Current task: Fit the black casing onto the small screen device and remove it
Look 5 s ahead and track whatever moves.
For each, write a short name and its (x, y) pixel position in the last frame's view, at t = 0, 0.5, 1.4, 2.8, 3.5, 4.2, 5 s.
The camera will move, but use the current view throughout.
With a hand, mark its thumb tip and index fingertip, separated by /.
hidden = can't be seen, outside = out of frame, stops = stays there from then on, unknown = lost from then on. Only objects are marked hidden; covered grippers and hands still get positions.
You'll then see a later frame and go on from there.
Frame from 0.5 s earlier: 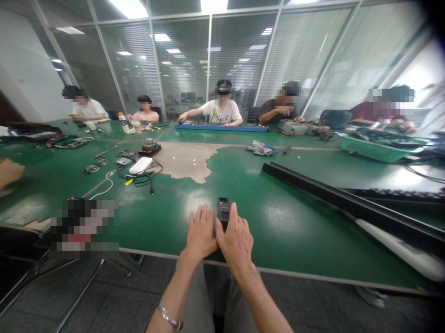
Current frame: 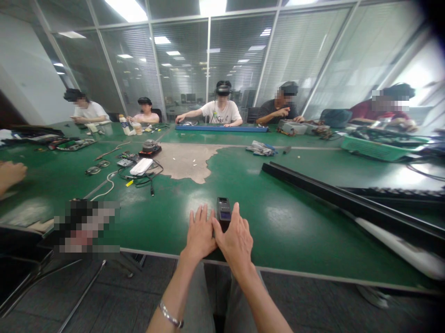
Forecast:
black plastic casing: (224, 212) (225, 212) (225, 207) (256, 213) (255, 214) (247, 211) (226, 206)
left hand: (217, 230)/(214, 211) (220, 231)/(218, 212) (220, 231)/(218, 212) (228, 232)/(217, 212) (227, 229)/(219, 211) (225, 228)/(217, 212) (221, 230)/(216, 212)
right hand: (218, 219)/(238, 203) (222, 217)/(240, 203) (223, 213)/(242, 196) (255, 217)/(275, 204) (250, 220)/(272, 208) (248, 216)/(265, 203) (224, 212)/(237, 196)

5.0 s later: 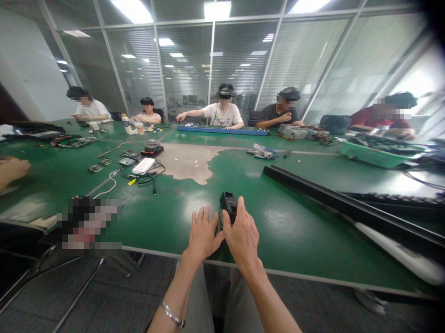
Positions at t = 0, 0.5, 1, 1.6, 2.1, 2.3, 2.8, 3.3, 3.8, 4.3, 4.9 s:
black plastic casing: (229, 207) (226, 213) (226, 213) (226, 213) (226, 213) (226, 214) (228, 207) (244, 205) (256, 211) (253, 215) (252, 215)
right hand: (227, 212)/(241, 197) (223, 219)/(238, 203) (221, 220)/(239, 205) (223, 218)/(239, 205) (222, 217)/(239, 205) (222, 218)/(239, 205) (225, 213)/(243, 199) (241, 210)/(263, 197) (254, 215)/(276, 204) (250, 220)/(271, 209) (251, 222)/(267, 212)

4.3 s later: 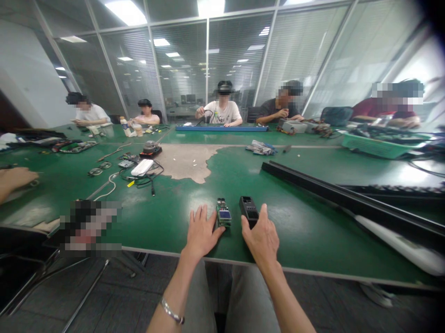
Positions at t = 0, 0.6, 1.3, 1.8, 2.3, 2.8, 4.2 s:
black plastic casing: (249, 212) (249, 212) (248, 212) (241, 204) (224, 204) (222, 207) (224, 210)
right hand: (247, 217)/(267, 205) (248, 219)/(264, 209) (247, 218)/(261, 207) (240, 208)/(257, 197) (223, 209)/(237, 194) (219, 211)/(234, 196) (220, 213)/(229, 218)

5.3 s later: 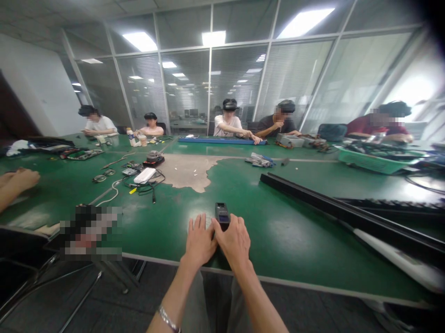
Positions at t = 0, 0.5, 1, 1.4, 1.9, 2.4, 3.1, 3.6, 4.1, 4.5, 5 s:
black plastic casing: (222, 217) (221, 217) (220, 216) (221, 211) (230, 206) (248, 215) (245, 219) (246, 218) (244, 218) (244, 219) (241, 214)
right hand: (217, 220)/(228, 219) (218, 218)/(226, 221) (217, 217)/(226, 219) (218, 214)/(227, 215) (227, 208)/(237, 210) (246, 218)/(255, 219) (240, 223)/(256, 218) (243, 222)/(259, 215) (242, 223)/(255, 216) (244, 223)/(254, 218) (243, 217)/(252, 211)

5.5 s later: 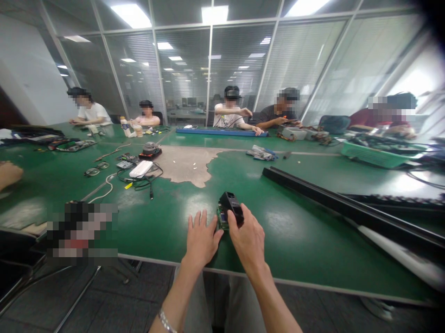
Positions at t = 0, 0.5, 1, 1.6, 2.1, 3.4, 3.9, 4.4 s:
black plastic casing: (232, 210) (225, 210) (226, 210) (226, 215) (225, 215) (224, 213) (229, 207) (247, 209)
right hand: (232, 213)/(241, 204) (224, 214)/(233, 206) (222, 214)/(231, 207) (220, 219)/(232, 212) (220, 219)/(234, 211) (220, 217)/(227, 217) (225, 210)/(233, 210) (244, 213)/(251, 212)

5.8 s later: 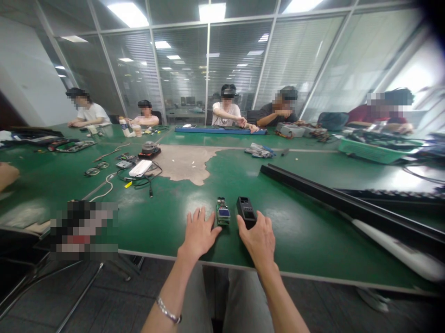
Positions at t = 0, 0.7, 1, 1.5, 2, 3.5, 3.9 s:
black plastic casing: (246, 213) (248, 213) (248, 213) (235, 203) (225, 205) (222, 211) (222, 211)
right hand: (242, 217)/(259, 211) (245, 218)/(255, 215) (245, 218)/(253, 215) (233, 207)/(239, 206) (222, 207)/(230, 208) (216, 213)/(231, 202) (218, 213)/(229, 205)

